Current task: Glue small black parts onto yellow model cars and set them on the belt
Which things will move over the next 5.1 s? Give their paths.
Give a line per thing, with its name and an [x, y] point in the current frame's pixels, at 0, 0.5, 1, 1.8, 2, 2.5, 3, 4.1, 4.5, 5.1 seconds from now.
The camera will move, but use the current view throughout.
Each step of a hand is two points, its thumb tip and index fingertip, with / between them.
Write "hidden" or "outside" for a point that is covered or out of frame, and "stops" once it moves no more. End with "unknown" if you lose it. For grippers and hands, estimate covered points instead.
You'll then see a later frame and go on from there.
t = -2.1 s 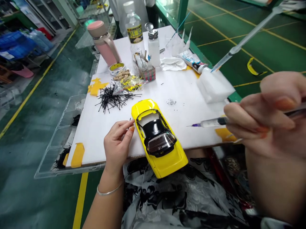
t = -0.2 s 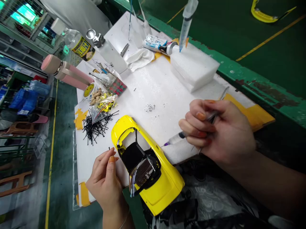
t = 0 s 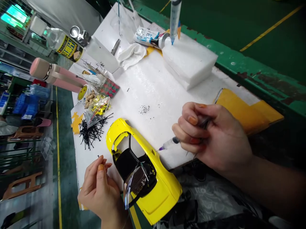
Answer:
glue syringe with purple tip: [178, 139] [175, 140] [174, 139] [177, 140] [177, 141] [176, 140] [179, 140] [199, 22] stops
metal tweezers: [206, 124] [205, 112] [205, 108] [207, 109] [207, 109] [206, 108] [206, 115] hidden outside [188, 214]
small black pin: [99, 157] [98, 157] [101, 155] [101, 155] [102, 154] [102, 155] [102, 155] [130, 210] outside [156, 189]
left hand: [103, 162]/[100, 158] [104, 160]/[98, 159] [107, 158]/[100, 157] [106, 159]/[101, 156] [106, 160]/[101, 157] [107, 159]/[101, 157] [105, 161]/[101, 158] [120, 218]/[118, 223] outside [120, 207]/[117, 205]
right hand: [191, 107]/[201, 124] [186, 107]/[195, 121] [187, 107]/[193, 120] [188, 107]/[196, 118] [188, 107]/[197, 118] [186, 106]/[195, 118] [193, 103]/[202, 117] unknown

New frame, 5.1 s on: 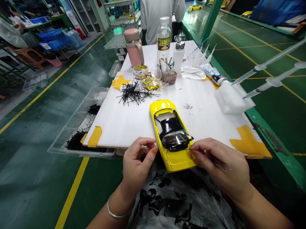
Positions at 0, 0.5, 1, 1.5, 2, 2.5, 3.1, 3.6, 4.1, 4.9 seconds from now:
metal tweezers: [218, 162] [215, 158] [208, 157] [206, 154] [212, 152] [210, 162] [247, 132] [241, 134] [238, 134] [243, 136]
left hand: [155, 147]/[155, 144] [156, 144]/[156, 139] [144, 128]/[137, 116] [163, 143]/[151, 115] [165, 147]/[162, 117] [165, 147]/[161, 118] [158, 139]/[152, 113] [156, 91]/[153, 88] [157, 90]/[155, 88] [171, 81]/[166, 74]
right hand: [193, 148]/[192, 150] [192, 147]/[190, 149] [191, 146]/[187, 147] [192, 144]/[188, 146] [196, 143]/[191, 144] [193, 147]/[186, 145] [221, 127]/[223, 134] [218, 129]/[210, 134] [218, 130]/[207, 134] [216, 130]/[208, 133]

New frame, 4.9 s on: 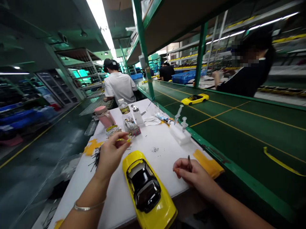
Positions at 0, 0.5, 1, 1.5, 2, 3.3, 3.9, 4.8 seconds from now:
yellow model car with black roof: [146, 189] [146, 189] [146, 186] [138, 196] [137, 199] [143, 194] stops
metal tweezers: [190, 165] [183, 180] [192, 164] [175, 168] [157, 170] [183, 146] [169, 143] [169, 143]
small yellow plastic part: [127, 141] [160, 178] [175, 170] [158, 182] [146, 186] hidden hidden hidden
left hand: [130, 141]/[128, 135] [158, 179]/[148, 151] [166, 228]/[163, 213] outside/[144, 225] outside unknown
right hand: [171, 170]/[172, 172] [156, 182]/[158, 181] [171, 170]/[172, 171] [155, 182]/[158, 179] [142, 184]/[150, 181] [172, 154]/[172, 154] [161, 146]/[161, 147] [160, 146]/[160, 147]

